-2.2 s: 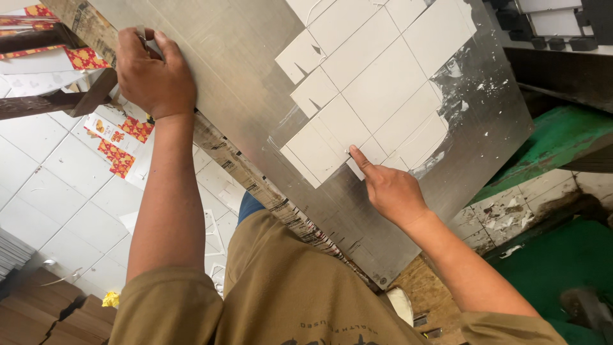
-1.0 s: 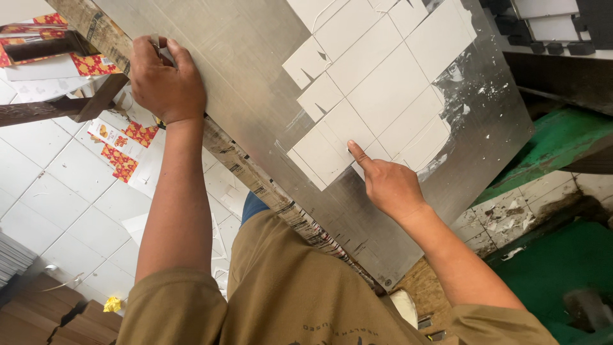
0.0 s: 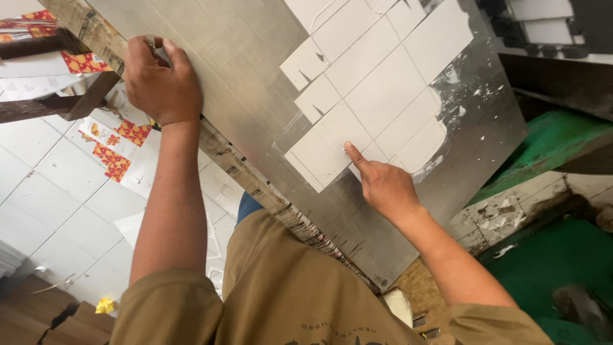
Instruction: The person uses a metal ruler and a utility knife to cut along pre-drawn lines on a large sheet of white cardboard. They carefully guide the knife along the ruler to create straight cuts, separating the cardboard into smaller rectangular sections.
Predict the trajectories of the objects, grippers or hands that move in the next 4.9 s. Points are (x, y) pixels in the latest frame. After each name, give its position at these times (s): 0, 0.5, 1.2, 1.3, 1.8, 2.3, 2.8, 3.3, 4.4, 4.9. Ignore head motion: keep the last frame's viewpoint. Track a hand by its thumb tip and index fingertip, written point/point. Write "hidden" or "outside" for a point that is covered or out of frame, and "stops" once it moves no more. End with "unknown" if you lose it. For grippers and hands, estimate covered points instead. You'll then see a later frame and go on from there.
right hand: (370, 173)/(347, 145) (367, 175)/(345, 145) (365, 169)/(342, 139) (368, 173)/(347, 142) (365, 167)/(342, 137) (359, 165)/(337, 132) (357, 159)/(332, 126) (356, 157)/(331, 125) (353, 150)/(325, 118) (354, 150)/(328, 119)

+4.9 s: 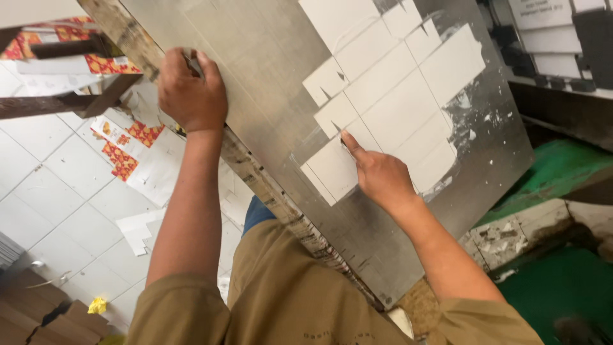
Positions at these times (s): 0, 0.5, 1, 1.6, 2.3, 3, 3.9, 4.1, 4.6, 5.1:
long dark metal ruler: (344, 145) (342, 140) (407, 223) (407, 204) hidden hidden hidden hidden hidden hidden
right hand: (367, 164)/(344, 133) (366, 162)/(342, 130) (375, 163)/(366, 128) (373, 138)/(374, 98) (379, 206)/(367, 175) (378, 207)/(366, 176) (379, 203)/(362, 171) (382, 205)/(361, 174) (379, 207)/(358, 175) (381, 198)/(359, 167)

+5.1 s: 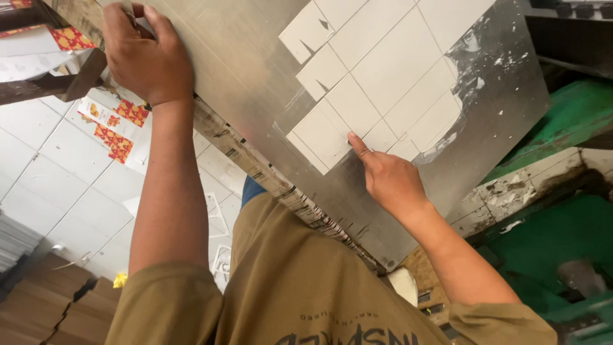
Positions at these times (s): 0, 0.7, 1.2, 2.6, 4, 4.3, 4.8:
long dark metal ruler: hidden (345, 141) (344, 138) (333, 127) (325, 117) stops
left hand: (142, 13)/(139, 29) (147, 18)/(144, 26) (146, 18)/(145, 27) (150, 21)/(146, 32) (150, 21)/(148, 34) (143, 15)/(139, 25) (149, 25)/(150, 32)
right hand: (377, 167)/(351, 136) (372, 164)/(347, 134) (370, 164)/(346, 132) (357, 150)/(332, 117) (354, 140)/(324, 105) (351, 138)/(324, 104) (351, 136)/(323, 102)

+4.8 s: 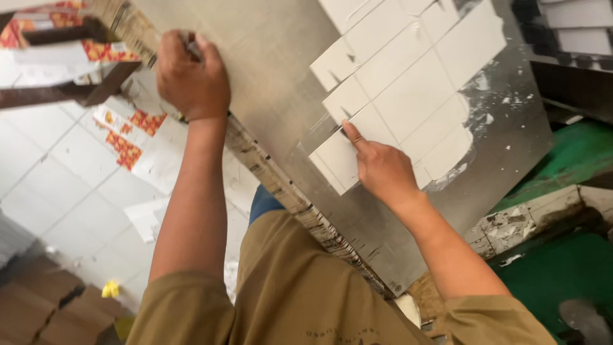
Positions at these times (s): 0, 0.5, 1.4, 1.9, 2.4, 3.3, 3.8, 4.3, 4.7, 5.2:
long dark metal ruler: (345, 134) (376, 159) (383, 176) (374, 176) (372, 173) (391, 155) (375, 245) (410, 223) (430, 221) (411, 194)
yellow and black utility knife: (192, 51) (190, 53) (191, 52) (191, 53) (192, 52) (191, 50) (283, 42) (358, 36) outside (453, 119)
left hand: (194, 43)/(195, 49) (194, 40)/(192, 46) (196, 39)/(191, 45) (198, 40)/(193, 46) (197, 39)/(194, 44) (194, 36)/(192, 40) (276, 92)/(280, 113) outside outside (484, 69)/(475, 82)
right hand: (369, 156)/(344, 123) (384, 176)/(376, 141) (391, 188)/(386, 166) (389, 196)/(379, 166) (393, 195)/(379, 166) (392, 169)/(388, 134) (360, 184)/(361, 158) (423, 172)/(416, 157) (419, 153)/(429, 125) (459, 122)/(440, 100)

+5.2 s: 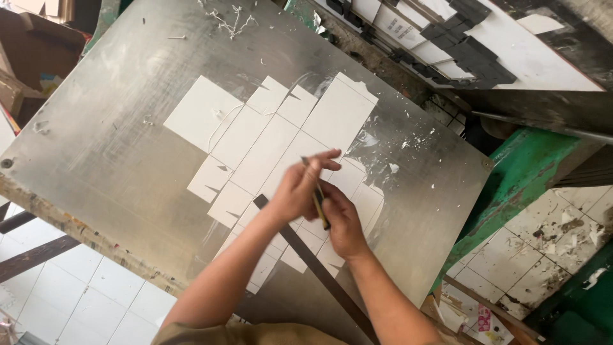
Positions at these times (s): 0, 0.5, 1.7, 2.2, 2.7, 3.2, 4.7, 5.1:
long dark metal ruler: (321, 273) (311, 258) stops
yellow and black utility knife: (317, 196) (420, 187) (366, 107) (344, 110) (344, 111) (343, 110) (327, 102) (339, 96)
left hand: (308, 153)/(325, 157) (374, 200)/(364, 169) (394, 182)/(391, 155) (402, 195)/(399, 181) stops
right hand: (324, 197)/(311, 178) (422, 185)/(417, 177) (375, 119)/(363, 96) (355, 117)/(337, 95) (356, 118)/(337, 98) (357, 117)/(336, 99) (358, 117)/(334, 99) (365, 115)/(343, 91)

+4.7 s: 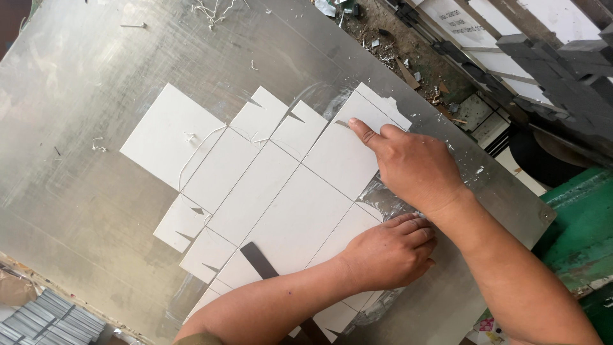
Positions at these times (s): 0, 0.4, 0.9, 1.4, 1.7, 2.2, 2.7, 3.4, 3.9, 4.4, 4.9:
yellow and black utility knife: (345, 125) (362, 121) (409, 166) (413, 168) (409, 173) (409, 173) (408, 178) (412, 176) (413, 182) (416, 185) (415, 175)
left hand: (432, 262)/(431, 242) (431, 262)/(432, 241) (435, 263)/(434, 243) (366, 155)/(366, 119) (364, 152)/(375, 123) (401, 114)/(414, 106) (409, 115)/(415, 111) (401, 122)/(413, 117) (401, 144)/(408, 128) (374, 110)/(395, 97) (405, 130)/(418, 124)
right hand: (385, 150)/(354, 121) (395, 149)/(368, 116) (419, 176)/(403, 147) (419, 178)/(406, 147) (419, 187)/(403, 155) (418, 186)/(405, 154) (421, 192)/(402, 157) (423, 189)/(406, 156) (422, 196)/(409, 161) (423, 194)/(410, 160) (425, 187)/(411, 152)

